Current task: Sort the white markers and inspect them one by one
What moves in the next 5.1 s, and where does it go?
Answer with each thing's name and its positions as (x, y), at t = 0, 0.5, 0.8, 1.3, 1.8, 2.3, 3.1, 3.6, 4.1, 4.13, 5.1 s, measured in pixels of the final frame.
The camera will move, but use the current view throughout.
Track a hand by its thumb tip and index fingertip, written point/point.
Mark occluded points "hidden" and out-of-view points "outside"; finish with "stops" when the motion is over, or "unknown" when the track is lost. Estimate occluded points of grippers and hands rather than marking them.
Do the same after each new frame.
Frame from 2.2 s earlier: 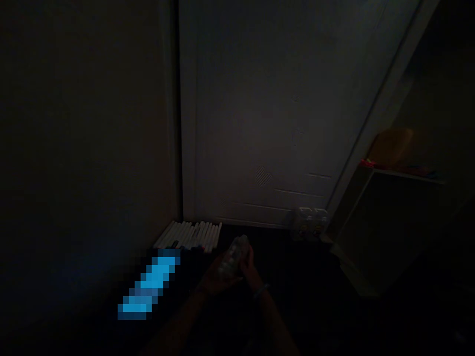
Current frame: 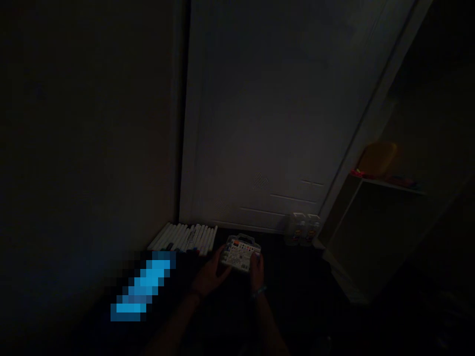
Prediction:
flat marker case with handle: (240, 254) (233, 257) (225, 261) (228, 262) (233, 260) (232, 260) (232, 260) (235, 259) (238, 258) (240, 257) (252, 263)

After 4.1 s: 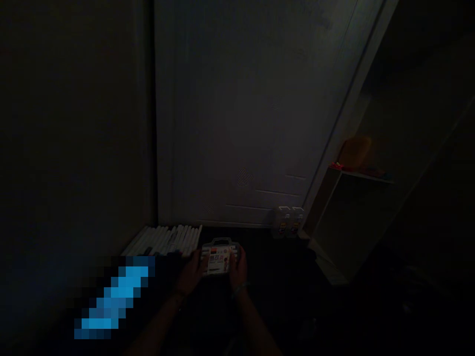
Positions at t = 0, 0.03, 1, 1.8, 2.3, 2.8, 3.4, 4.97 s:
flat marker case with handle: (219, 258) (221, 257) (235, 261) (256, 245) (258, 240) stops
tall clear plastic marker container: (281, 222) (281, 222) (281, 222) (281, 222) (281, 222) (281, 222) (282, 222) (246, 239)
left hand: (208, 258)/(207, 252) (209, 258)/(207, 251) (219, 279)/(219, 262) (218, 273)/(220, 261) (219, 272)/(220, 260) (219, 271)/(221, 260) (219, 270)/(221, 258) (218, 277)/(215, 246)
right hand: (235, 256)/(239, 246) (236, 256)/(240, 246) (251, 258)/(254, 248) (251, 256)/(257, 243) unknown

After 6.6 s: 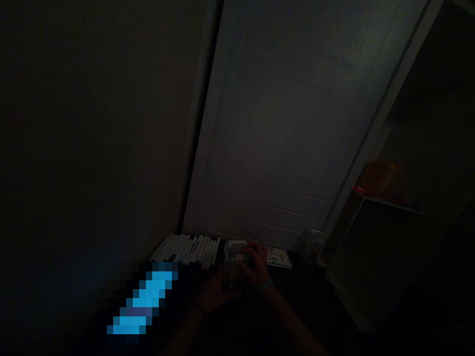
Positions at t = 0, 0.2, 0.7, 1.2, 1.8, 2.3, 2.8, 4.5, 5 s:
tall clear plastic marker container: (235, 265) (234, 266) (238, 266) (238, 264) (236, 265) (237, 266) (238, 267) (236, 284) (234, 283)
left hand: (237, 292)/(231, 268) (237, 292)/(231, 269) (233, 285)/(228, 267) (231, 284)/(226, 268) (232, 285)/(227, 268) (233, 285)/(230, 269) (237, 295)/(232, 268) (238, 285)/(241, 281) (233, 286)/(241, 282)
right hand: (241, 263)/(242, 254) (240, 263)/(241, 254) (256, 269)/(258, 266) (256, 259)/(255, 252) (252, 259)/(254, 249) (252, 259)/(257, 248) (252, 261)/(256, 251) (247, 266)/(251, 256) (249, 267)/(250, 261)

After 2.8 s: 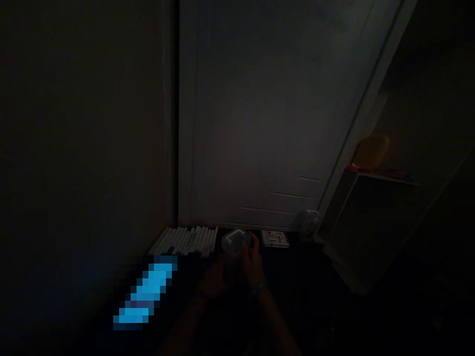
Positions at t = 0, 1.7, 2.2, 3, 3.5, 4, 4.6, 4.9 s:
tall clear plastic marker container: (234, 252) (232, 268) (232, 267) (232, 263) (244, 261) (246, 262) (248, 254) (252, 244)
left hand: (235, 278)/(229, 254) (234, 269)/(239, 265) (231, 270)/(239, 266) (233, 281)/(235, 262) (238, 282)/(238, 260) (238, 280)/(237, 261) (232, 283)/(238, 258) (237, 280)/(236, 253)
right hand: (246, 246)/(250, 235) (243, 251)/(246, 241) (244, 251)/(246, 246) (242, 250)/(237, 234) (256, 244)/(254, 237) (266, 236)/(250, 249) (236, 275)/(257, 257) (242, 257)/(262, 243)

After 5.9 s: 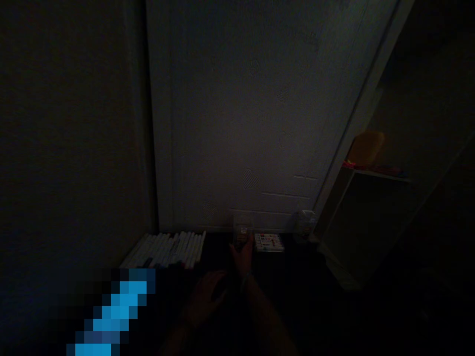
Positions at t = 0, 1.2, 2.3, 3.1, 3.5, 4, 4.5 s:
left hand: (224, 290)/(229, 274) (224, 290)/(229, 275) (223, 289)/(229, 275) (224, 289)/(230, 275) (223, 289)/(228, 275) (217, 288)/(218, 280) (218, 286)/(218, 291)
right hand: (233, 245)/(251, 233) (232, 247)/(252, 234) (233, 246)/(251, 234) (234, 246)/(251, 235) (233, 251)/(250, 239) (197, 256)/(201, 250) unknown

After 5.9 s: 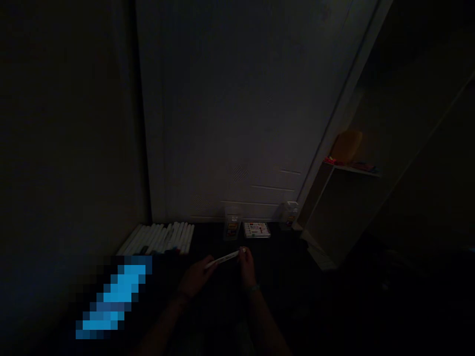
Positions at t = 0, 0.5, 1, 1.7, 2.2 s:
left hand: (217, 265)/(219, 266) (205, 255)/(208, 254) (204, 255)/(207, 254) (206, 257)/(209, 252) (202, 256)/(206, 249)

